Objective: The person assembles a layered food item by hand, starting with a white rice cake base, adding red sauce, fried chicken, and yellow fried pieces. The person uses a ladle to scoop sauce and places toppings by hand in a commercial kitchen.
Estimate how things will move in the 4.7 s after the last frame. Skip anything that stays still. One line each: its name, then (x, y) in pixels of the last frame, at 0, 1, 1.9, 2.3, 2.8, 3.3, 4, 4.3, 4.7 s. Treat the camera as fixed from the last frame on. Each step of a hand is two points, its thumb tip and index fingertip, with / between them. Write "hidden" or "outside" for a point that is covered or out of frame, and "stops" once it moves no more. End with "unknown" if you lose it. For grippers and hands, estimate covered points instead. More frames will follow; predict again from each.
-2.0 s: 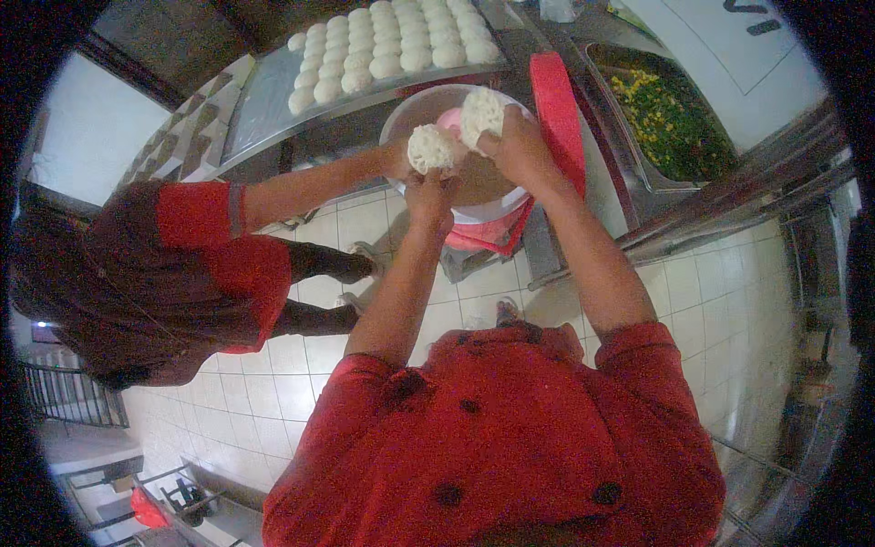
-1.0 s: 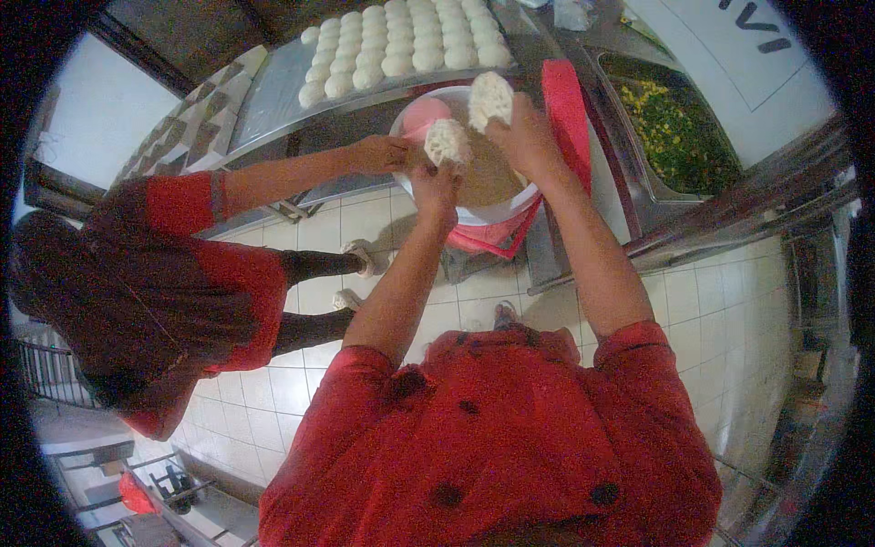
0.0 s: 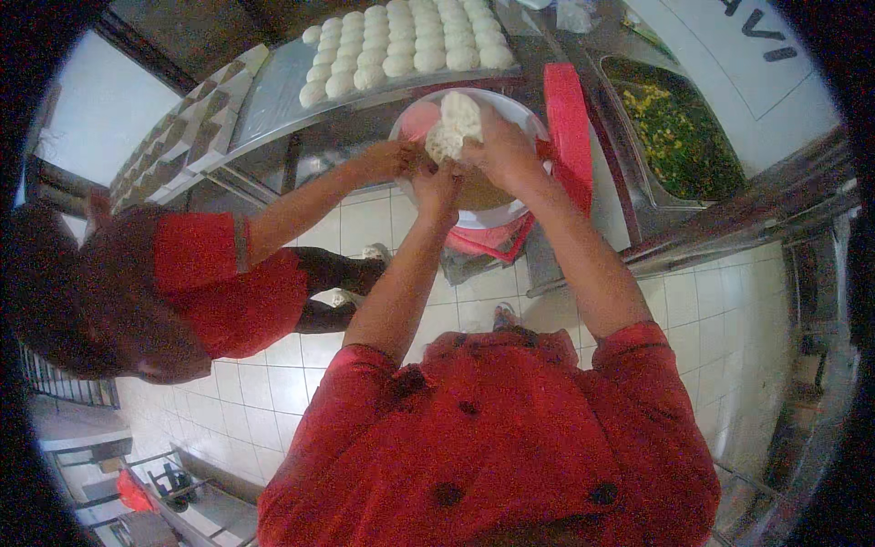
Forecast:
round white cracker topped with rice: (442, 144) (444, 144) (451, 146) (450, 185) (523, 337) hidden hidden hidden hidden
round white lattice cracker: (461, 118) (468, 124) (502, 110) (501, 141) (562, 341) (699, 417) (744, 385) (777, 331) (797, 294)
left hand: (453, 154)/(445, 144) (443, 152)/(431, 138) (445, 157)/(437, 146) (439, 204)/(443, 188) (513, 333)/(524, 318) (683, 419)/(689, 404) (738, 363)/(740, 381) (781, 328)/(777, 331) (802, 285)/(798, 290)
right hand: (470, 139)/(485, 113) (476, 143)/(493, 120) (503, 130)/(519, 102) (532, 150)/(528, 124) (591, 355)/(588, 310) (704, 432)/(711, 410) (758, 396)/(756, 396) (753, 378)/(746, 381) (747, 357)/(742, 359)

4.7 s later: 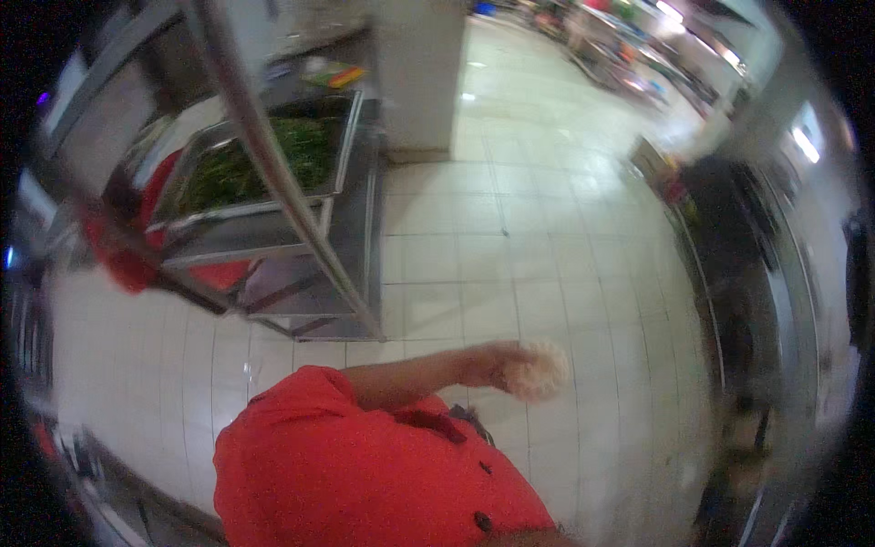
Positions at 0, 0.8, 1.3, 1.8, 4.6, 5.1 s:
round white lattice cracker: (537, 371) (261, 408) (197, 463) (158, 386) (131, 384) (150, 472)
left hand: (539, 354)/(558, 365) (242, 412)/(259, 399) (202, 466)/(198, 454) (158, 394)/(160, 382) (120, 386)/(133, 378) (142, 475)/(150, 465)
right hand: (519, 460)/(527, 461) (360, 177)/(371, 142) (279, 147)/(301, 121) (348, 150)/(369, 150) (333, 212)/(347, 198) (236, 428)/(242, 420)

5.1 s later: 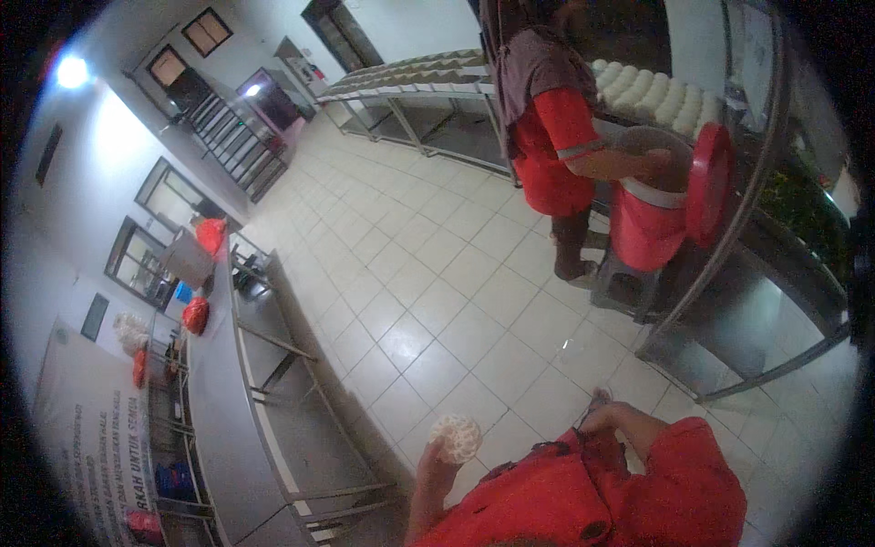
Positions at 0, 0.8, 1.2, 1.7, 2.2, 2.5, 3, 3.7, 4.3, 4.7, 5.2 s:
round white cracker topped with rice: hidden hidden hidden hidden (592, 246) (597, 243) (590, 242) (597, 242) (561, 276) (559, 284) (556, 291)
round white lattice cracker: (455, 439) (611, 319) (611, 291) (600, 241) (609, 219) (632, 206) (636, 218) (627, 238) (601, 260) (588, 259) (583, 263)
left hand: (445, 441)/(455, 427) (601, 315)/(600, 312) (570, 261)/(610, 275) (549, 230)/(597, 224) (557, 220)/(596, 217) (559, 222)/(597, 216) (555, 224)/(590, 218) (568, 230)/(592, 221) (537, 255)/(570, 247) (526, 265)/(558, 254) (521, 269)/(552, 259)
right hand: (577, 431)/(578, 421) (619, 316)/(615, 290) (625, 283)/(617, 261) (613, 268)/(614, 227) (617, 235)/(618, 215) (650, 203)/(642, 201) (666, 204)/(646, 206) (648, 229)/(633, 230) (625, 257)/(628, 249) (610, 270)/(617, 261) (597, 268)/(597, 255)

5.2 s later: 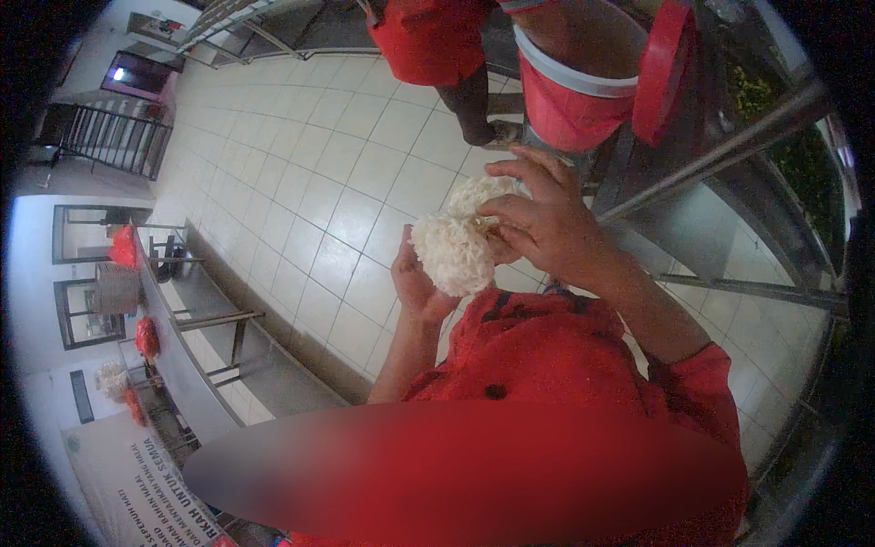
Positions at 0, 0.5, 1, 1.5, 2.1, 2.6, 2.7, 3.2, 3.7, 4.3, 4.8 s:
round white cracker topped with rice: (453, 254) (449, 245) (465, 225) (452, 238) (450, 242) (457, 241) (457, 239) (458, 242) (461, 251) stops
round white lattice cracker: (484, 208) (483, 212) (494, 194) (473, 204) (475, 209) (482, 211) (485, 211) (485, 213) (486, 221) (490, 226) (496, 223)
left hand: (400, 233)/(438, 214) (407, 224)/(444, 206) (410, 213)/(447, 193) (402, 235)/(437, 207) (400, 237)/(434, 212) (406, 235)/(442, 211) (407, 235)/(443, 211) (407, 239)/(446, 215) (412, 245)/(447, 221) stops
right hand: (502, 230)/(499, 212) (585, 281)/(584, 272) unknown

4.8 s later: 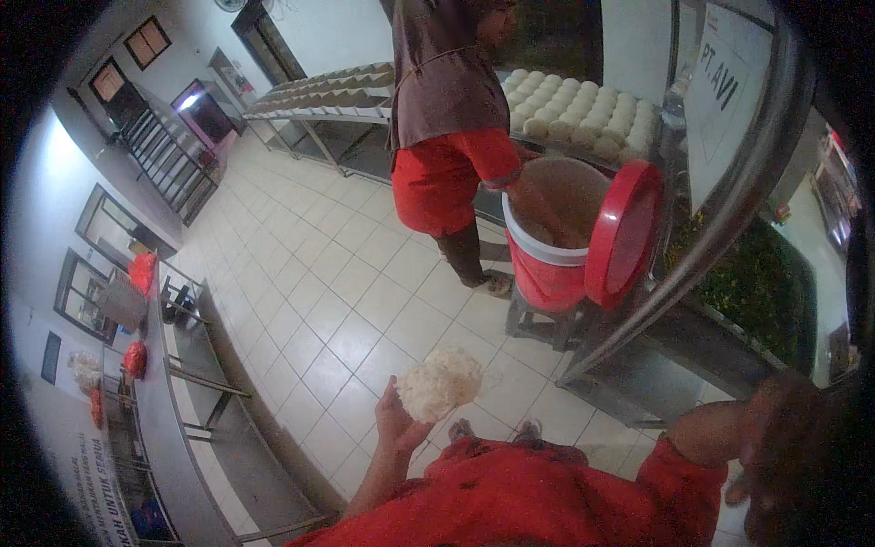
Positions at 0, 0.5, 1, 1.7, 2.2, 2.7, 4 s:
round white cracker topped with rice: (428, 391) (426, 389) (424, 391) (462, 390) (445, 367) (438, 353) (445, 361)
round white lattice cracker: (457, 372) (454, 372) (451, 372) (496, 383) (476, 369) hidden hidden
left hand: (391, 378)/(422, 367) (391, 375)/(420, 364) (388, 379)/(416, 366) (431, 366)/(465, 368) (409, 347)/(444, 344) (422, 347)/(441, 334) (416, 350)/(443, 343)
right hand: (760, 509)/(757, 491) (759, 541)/(740, 527) (546, 437)/(549, 426) (514, 374)/(508, 363) (502, 360)/(499, 349) (483, 353)/(483, 342) (642, 489)/(648, 480)

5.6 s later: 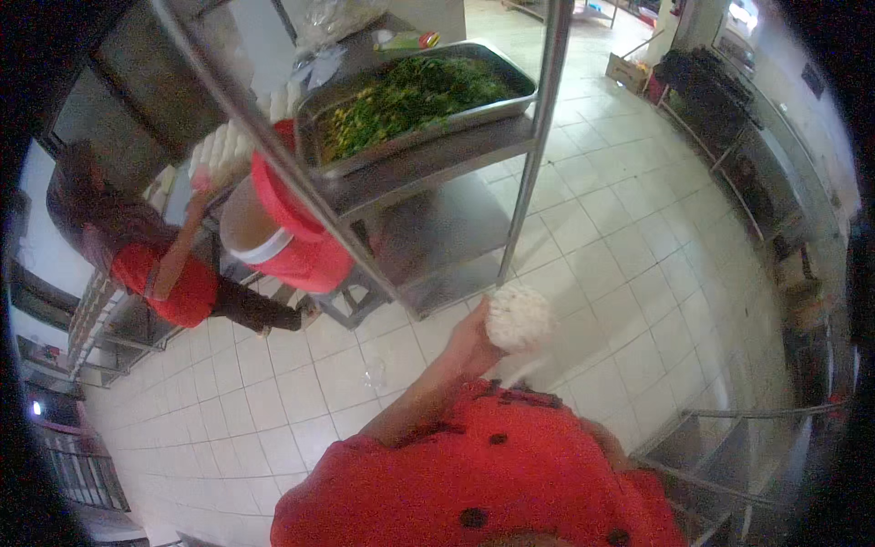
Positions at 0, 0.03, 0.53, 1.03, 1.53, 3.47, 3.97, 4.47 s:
round white cracker topped with rice: (520, 317) (528, 312) (591, 266) (648, 174) (630, 121) (567, 10) (556, 1) outside
left hand: (477, 295)/(510, 294) (494, 289)/(527, 289) (566, 243)/(595, 246) (632, 153)/(652, 168) (615, 106)/(631, 117) (559, 6)/(566, 10) outside/(556, 0) outside
right hand: (564, 436)/(563, 429) (569, 440)/(568, 432) (597, 379)/(602, 362) (639, 350)/(642, 347) (663, 278)/(661, 282) (624, 88)/(623, 90) (592, 36)/(592, 39) (607, 53)/(609, 58)

